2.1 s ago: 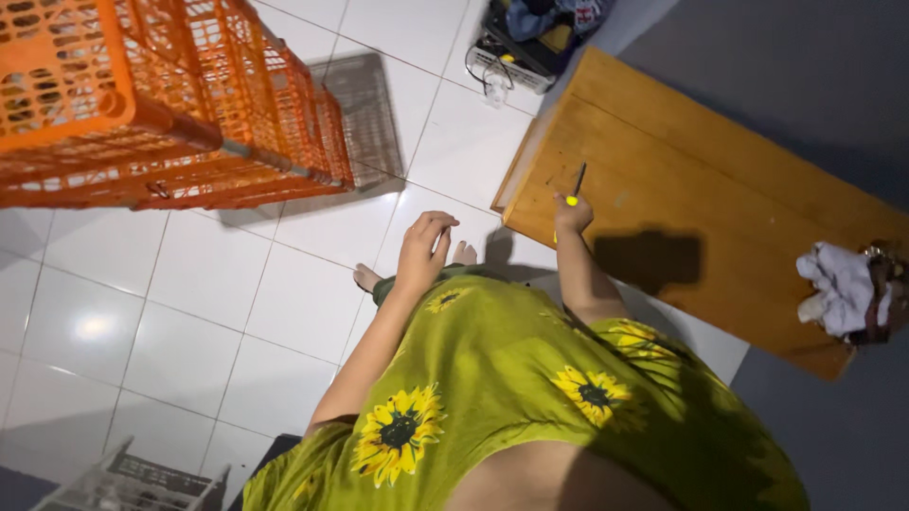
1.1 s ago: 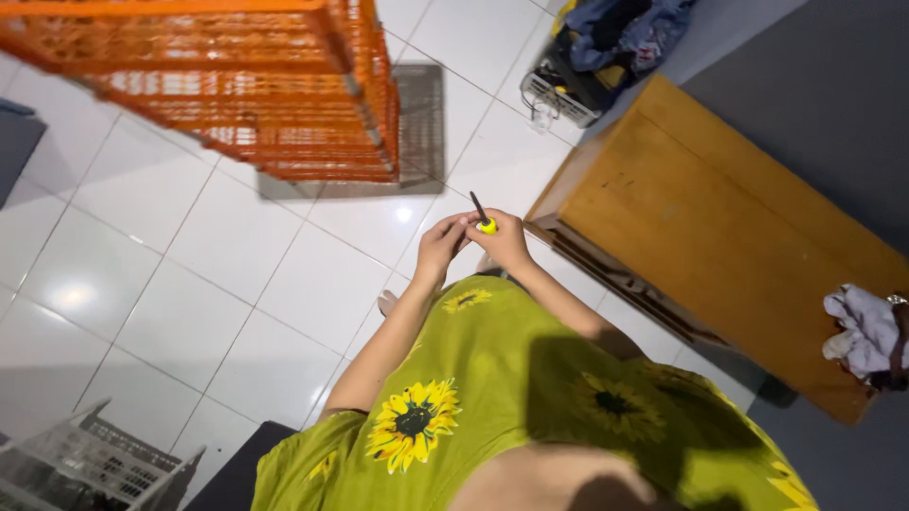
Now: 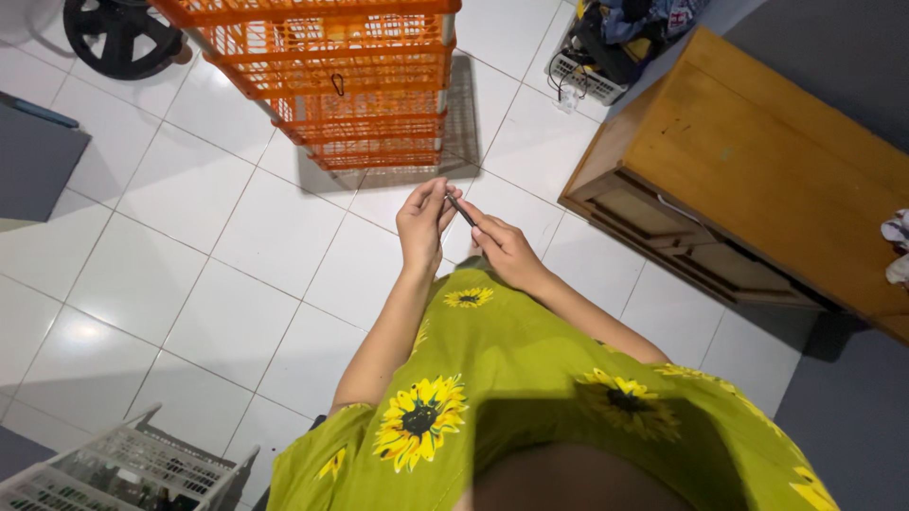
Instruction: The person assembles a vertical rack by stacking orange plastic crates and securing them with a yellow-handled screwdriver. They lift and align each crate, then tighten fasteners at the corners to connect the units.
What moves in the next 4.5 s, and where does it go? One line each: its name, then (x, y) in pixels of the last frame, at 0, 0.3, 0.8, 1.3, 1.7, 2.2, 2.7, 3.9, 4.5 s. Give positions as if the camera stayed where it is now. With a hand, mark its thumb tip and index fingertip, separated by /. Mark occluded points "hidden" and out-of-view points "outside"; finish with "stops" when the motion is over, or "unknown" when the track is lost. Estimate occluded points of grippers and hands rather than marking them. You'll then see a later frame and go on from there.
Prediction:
yellow-handled screwdriver: (476, 229) (468, 222) (481, 215) (483, 184) (448, 132) (440, 103) stops
orange plastic crate rack: (348, 78) (348, 78) (348, 78) (348, 78) (275, 4) (302, 24) (315, 40) (311, 49) (308, 54)
left hand: (436, 185)/(445, 181) (429, 183)/(436, 176) (438, 173)/(440, 171) (442, 132)/(453, 130) (410, 52)/(406, 37) (413, 13)/(430, 17) outside outside outside
right hand: (474, 232)/(460, 198) (467, 227)/(452, 193) (477, 212)/(453, 169) (478, 165)/(459, 124) (445, 110)/(443, 71) (441, 89)/(442, 48) (439, 98)/(440, 53) (439, 88)/(441, 40) (438, 91)/(437, 47)

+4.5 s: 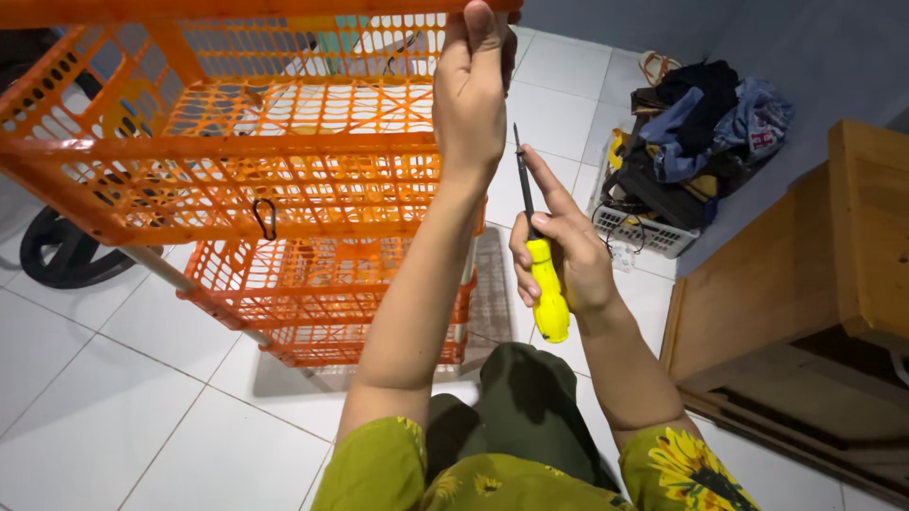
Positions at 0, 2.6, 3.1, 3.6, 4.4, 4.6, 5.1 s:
yellow-handled screwdriver: (537, 243) (547, 262) (547, 262) (528, 240) (609, 161) (573, 49) (355, 117)
orange plastic crate rack: (284, 177) hidden hidden (213, 66) outside (71, 93) outside
right hand: (541, 222)/(526, 151) (549, 241)/(535, 181) (550, 241)/(538, 180) (523, 209)/(526, 164) (501, 132)/(506, 51) (416, 85)/outside (300, 168)/(264, 105)

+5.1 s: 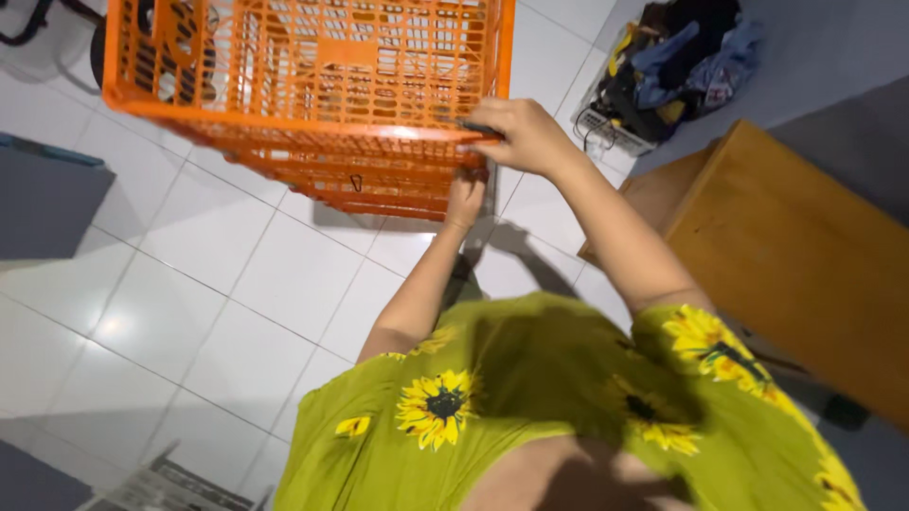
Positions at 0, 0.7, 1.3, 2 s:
yellow-handled screwdriver: (497, 133) (493, 131) (509, 179) (517, 42)
orange plastic crate rack: (334, 102) (325, 49) (335, 119) (358, 184)
left hand: (479, 173)/(478, 159) (476, 179)/(482, 169) (416, 205)/(407, 200) (329, 201)/(323, 194)
right hand: (475, 146)/(468, 122) (475, 140)/(467, 120) (507, 176)/(477, 153) (499, 44)/(486, 33)

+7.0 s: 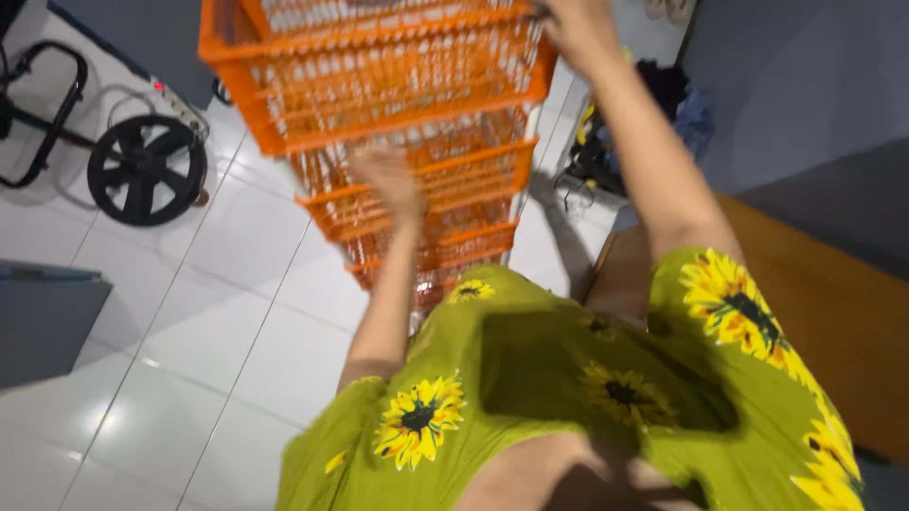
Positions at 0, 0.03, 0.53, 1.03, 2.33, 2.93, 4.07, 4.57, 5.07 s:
yellow-handled screwdriver: (543, 13) (543, 20) (559, 13) hidden outside outside hidden (521, 163) (477, 224)
orange plastic crate rack: (405, 128) (399, 134) (391, 129) (406, 138) (413, 123) (409, 125) (411, 215) (388, 261) (378, 297)
left hand: (392, 149)/(381, 142) (425, 145)/(414, 133) (525, 105)/(526, 114) (527, 106)/(529, 101) (516, 113)/(533, 128) (515, 112)/(531, 126) (491, 293)/(485, 266) (374, 379)/(374, 357) (397, 313)/(380, 315)
right hand: (541, 21)/outside (538, 21)/outside (524, 12)/outside unknown

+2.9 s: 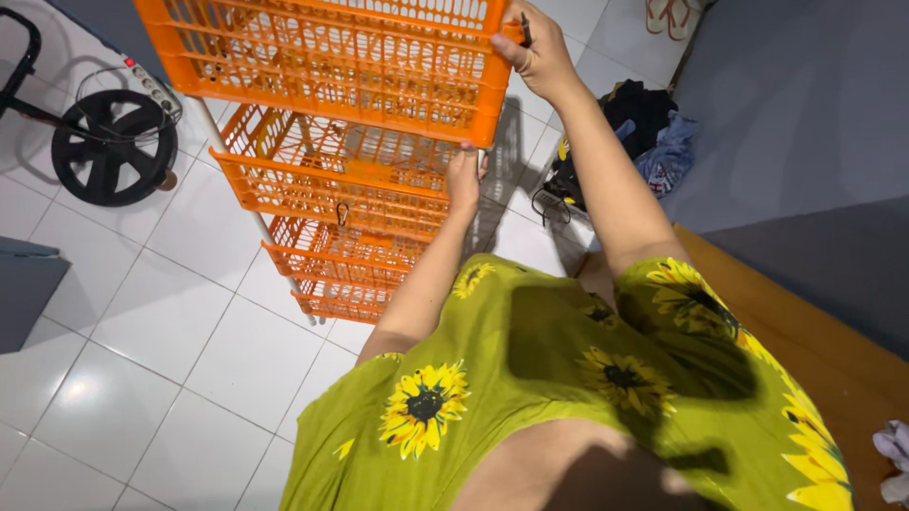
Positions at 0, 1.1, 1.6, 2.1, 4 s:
yellow-handled screwdriver: (524, 31) hidden (446, 206) (390, 264) (346, 152)
orange plastic crate rack: (348, 149) (332, 244) (313, 283) (278, 328) (235, 309)
left hand: (467, 143)/(485, 157) (416, 325)/(420, 294) (294, 395)/(302, 370) (328, 330)/(312, 330) (251, 380)/(232, 378)
right hand: (493, 41)/(512, 34) (470, 139)/(446, 111) (420, 229)/(413, 221) (362, 284)/(357, 276) (307, 177)/(305, 165)

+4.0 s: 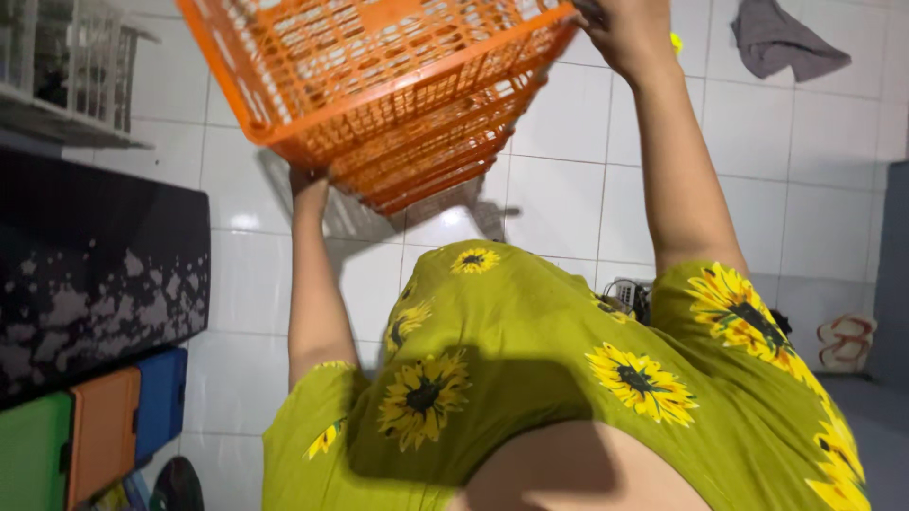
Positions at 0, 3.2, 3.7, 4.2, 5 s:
yellow-handled screwdriver: (632, 28) hidden hidden outside outside
orange plastic crate rack: (391, 85) (412, 90) (410, 97) (413, 76) (405, 60)
left hand: (336, 159)/(323, 143) (545, 71)/(546, 61) (540, 72)/(546, 59) (546, 67)/(552, 57) (540, 63)/(550, 60)

